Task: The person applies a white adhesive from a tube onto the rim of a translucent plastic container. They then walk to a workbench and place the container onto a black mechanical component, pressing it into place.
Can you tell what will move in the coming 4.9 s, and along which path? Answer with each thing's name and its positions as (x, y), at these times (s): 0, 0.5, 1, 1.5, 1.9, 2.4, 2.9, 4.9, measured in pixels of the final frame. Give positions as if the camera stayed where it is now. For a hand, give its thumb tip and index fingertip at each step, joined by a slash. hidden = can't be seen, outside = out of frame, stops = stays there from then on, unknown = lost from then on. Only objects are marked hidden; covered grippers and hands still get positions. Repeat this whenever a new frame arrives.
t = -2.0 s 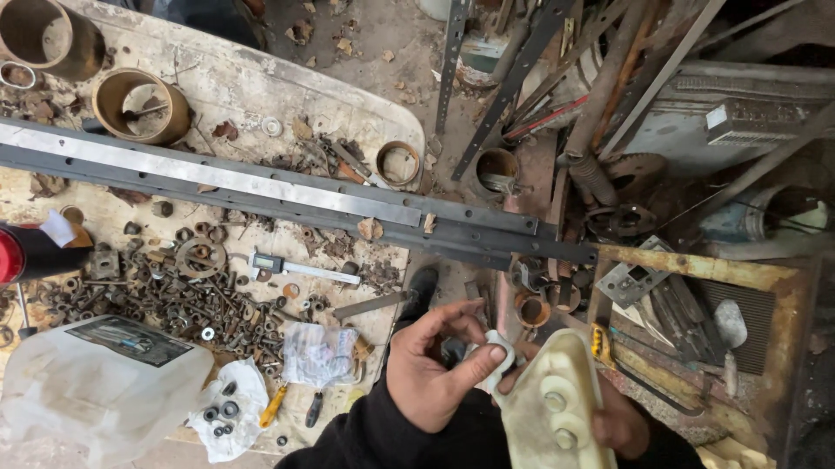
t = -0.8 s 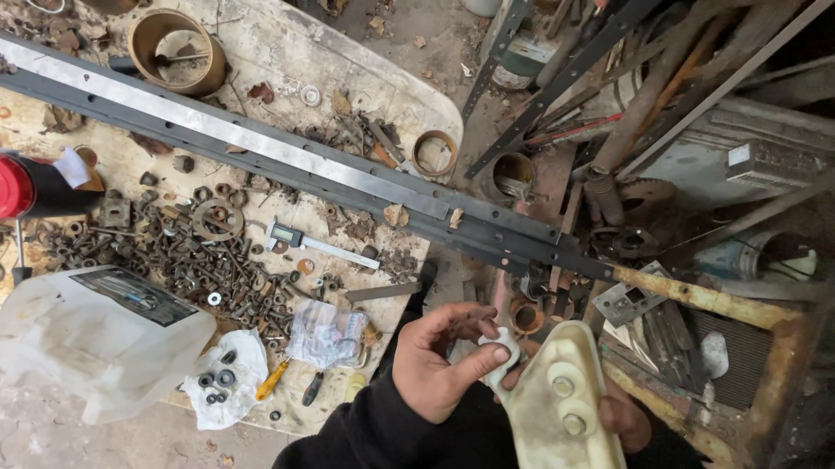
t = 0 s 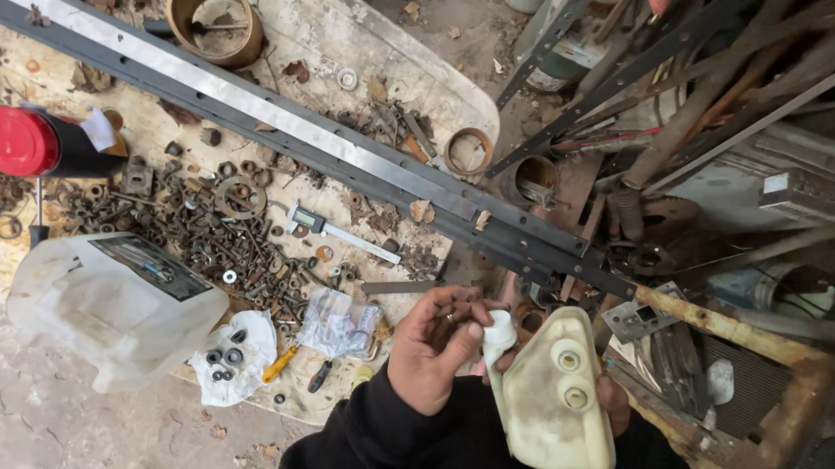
translucent yellowish plastic reservoir: (542, 394) (511, 372) (503, 369) (511, 356) (518, 354) (512, 351) (593, 371) hidden
white and blue adhesive tube: (497, 345) (462, 329) (453, 333) (454, 326) (453, 326) (446, 327) (348, 224) (348, 224)
left hand: (482, 332)/(475, 294) (443, 328)/(429, 278) (421, 332)/(405, 273) (429, 325)/(421, 271) (441, 319)/(429, 262) (429, 315)/(426, 270) (342, 224)/(311, 189) outside

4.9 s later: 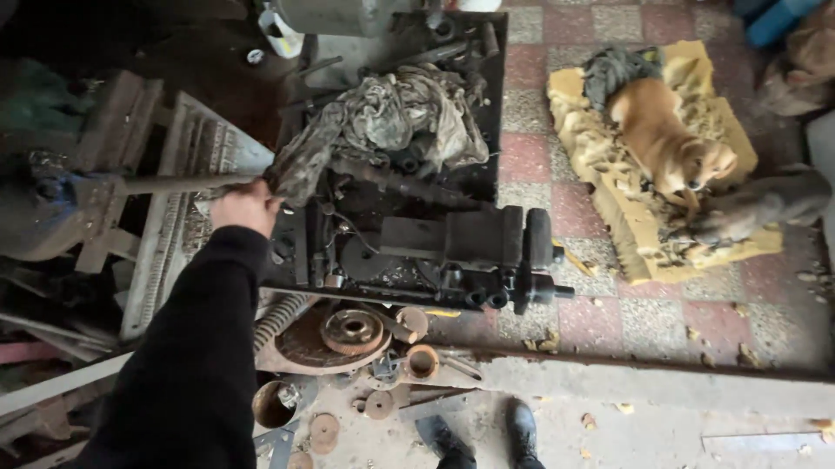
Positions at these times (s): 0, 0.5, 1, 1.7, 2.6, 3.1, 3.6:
translucent yellowish plastic reservoir: hidden outside outside (444, 396) outside (462, 342) (464, 327)
dirty grey rag: (385, 120) (442, 144) stops
left hand: (283, 201)/(262, 197) (347, 395)/(329, 379) outside (446, 407)/(414, 376) outside/(403, 466) (462, 335)/(414, 329) (459, 314)/(405, 320)

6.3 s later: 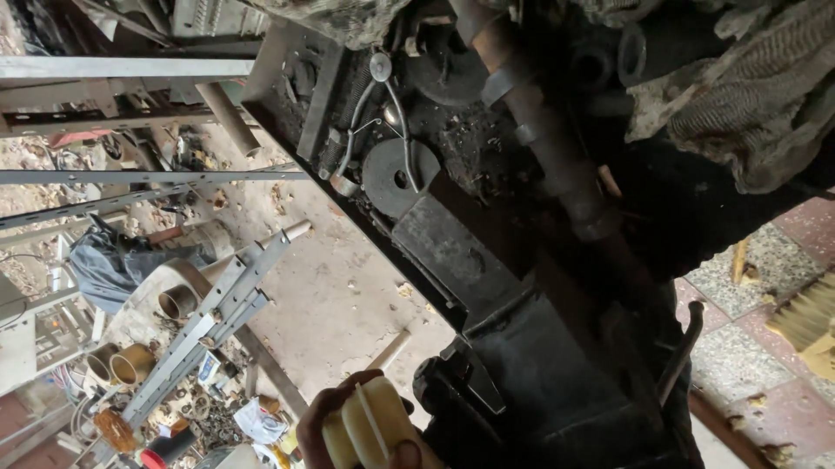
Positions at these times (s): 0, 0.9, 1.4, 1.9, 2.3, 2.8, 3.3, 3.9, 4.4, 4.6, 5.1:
translucent yellowish plastic reservoir: (373, 430) (381, 436) (386, 439) outside (407, 454) (406, 429) (406, 429) (415, 419) (427, 402) (417, 417) outside
black brake master cylinder: (454, 406) (459, 425) (461, 398) (504, 444) (510, 460) (510, 460) (510, 460) (510, 460) (510, 460) outside outside
metal vise handle: (680, 354) (680, 354) (680, 354) (680, 354) (674, 350) (668, 346) (681, 304) (710, 281) outside outside outside
right hand: outside/(452, 447) (351, 327)/(356, 308) (435, 314)/(439, 290) outside/(617, 468) (691, 366)/(698, 328) (672, 357)/(691, 336) (692, 308)/(688, 274) (711, 291)/(696, 272) outside outside outside

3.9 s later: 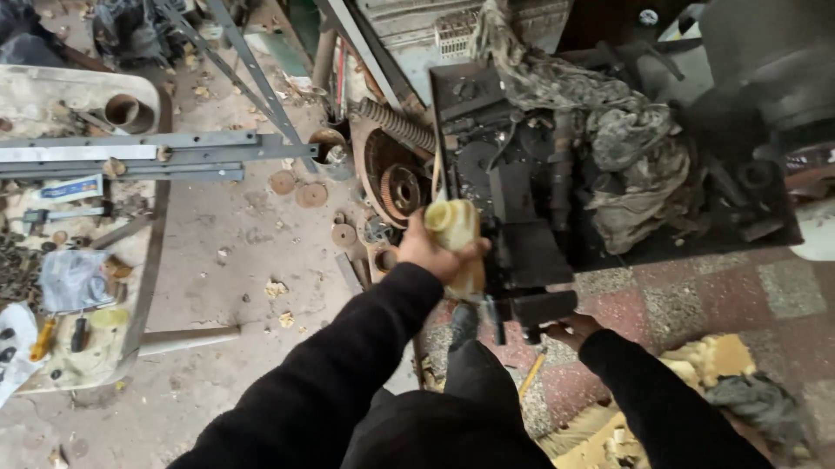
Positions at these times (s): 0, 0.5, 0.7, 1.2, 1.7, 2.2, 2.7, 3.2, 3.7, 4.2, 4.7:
translucent yellowish plastic reservoir: (457, 245) (457, 248) (461, 243) (303, 257) (200, 357) (183, 417) (87, 444) (98, 359) (107, 297) (64, 312) (53, 364)
black brake master cylinder: (491, 294) (491, 294) (488, 301) (351, 277) (213, 441) outside outside (30, 424) (94, 323) (61, 325) (52, 370)
metal vise handle: (548, 330) (556, 348) (515, 345) (488, 340) hidden hidden hidden hidden hidden hidden hidden
small yellowish plastic filter insert: (107, 319) (107, 319) (107, 319) (107, 319) (107, 319) (107, 319) (107, 319) (107, 319) (53, 362) outside outside
left hand: (484, 246)/(430, 212) (482, 243)/(432, 210) (488, 243)/(436, 206) (313, 251)/(279, 218) (212, 410)/(136, 298) outside/(75, 399) outside (4, 395)/outside (80, 331)/(76, 307) outside outside
right hand: (549, 331)/(545, 320) (555, 370)/(570, 352) (471, 392)/(481, 357) (431, 366)/(433, 355) outside/(126, 395) (162, 468)/(133, 444) outside/(30, 454) (30, 408)/outside (69, 315)/(48, 262) (20, 335)/outside (9, 388)/outside

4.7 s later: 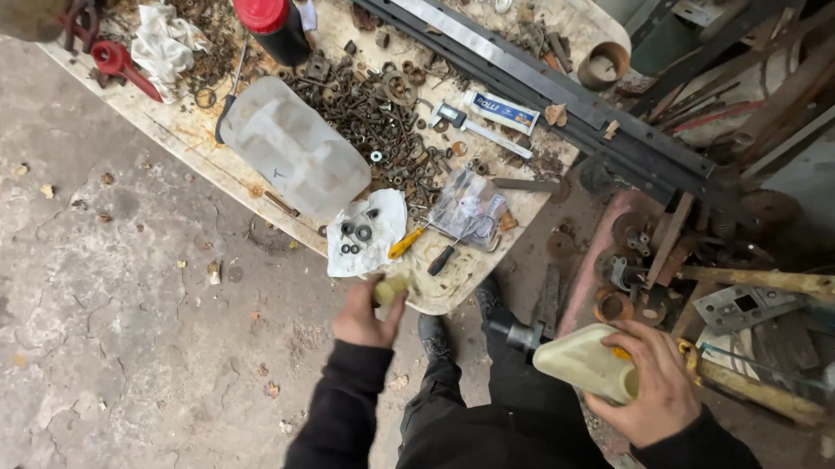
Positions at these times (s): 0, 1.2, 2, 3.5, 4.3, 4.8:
translucent yellowish plastic reservoir: (587, 363) (595, 396) (603, 393) (678, 333) (657, 343) (691, 350)
black brake master cylinder: (528, 340) (510, 375) (516, 377) (607, 345) (589, 328) (619, 317)
small yellowish plastic filter insert: (389, 292) (629, 421) (636, 411) hidden hidden hidden
left hand: (405, 294)/(383, 275) outside/(666, 431) outside/(650, 431) (527, 305)/(541, 311) (519, 281)/(529, 269) (459, 341)/(458, 330)
right hand: (588, 386)/(610, 335) (583, 403)/(645, 357) (587, 395)/(663, 347) (676, 362)/(709, 317) (638, 385)/(657, 308) (668, 377)/(699, 308)

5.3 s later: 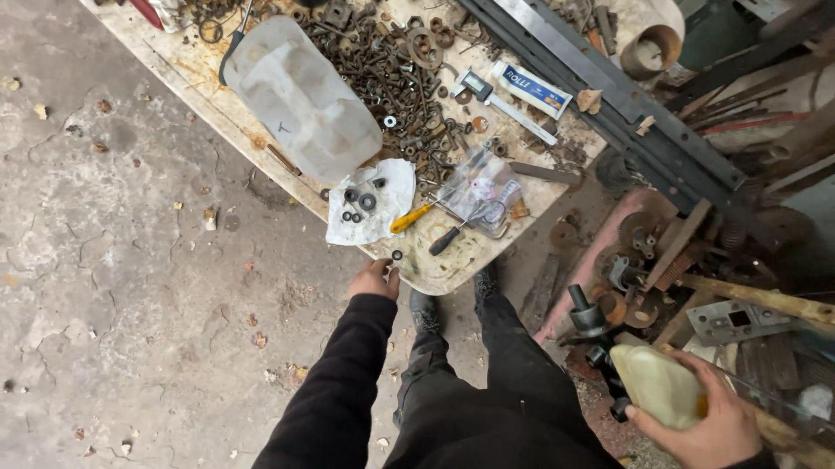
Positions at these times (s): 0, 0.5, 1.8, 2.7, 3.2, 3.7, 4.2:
translucent yellowish plastic reservoir: (659, 384) (651, 397) (635, 404) (637, 400) stops
black brake master cylinder: (600, 349) (589, 355) (579, 358) (582, 353) (583, 350) (588, 339) (592, 344)
clear plastic parts bag: (479, 190) (479, 190) (484, 136) (476, 58) stops
black-handled screwdriver: (447, 238) (447, 238) (447, 238) (397, 230) (358, 233) (480, 260) (465, 224)
yellow-handled screwdriver: (412, 218) (412, 218) (412, 218) (412, 218) (423, 210) (518, 249) (486, 225)
left hand: (397, 270)/(391, 264) (397, 253)/(388, 244) (455, 135)/(452, 136) (413, 213)/(404, 202) (413, 216)/(407, 216) (517, 269)/(507, 260) (493, 226)/(476, 229)
right hand: (630, 408)/(673, 353) (629, 422)/(661, 361) (611, 419)/(642, 375) (618, 421)/(646, 373) (619, 415)/(645, 366) (616, 410)/(648, 358) (621, 407)/(647, 362)

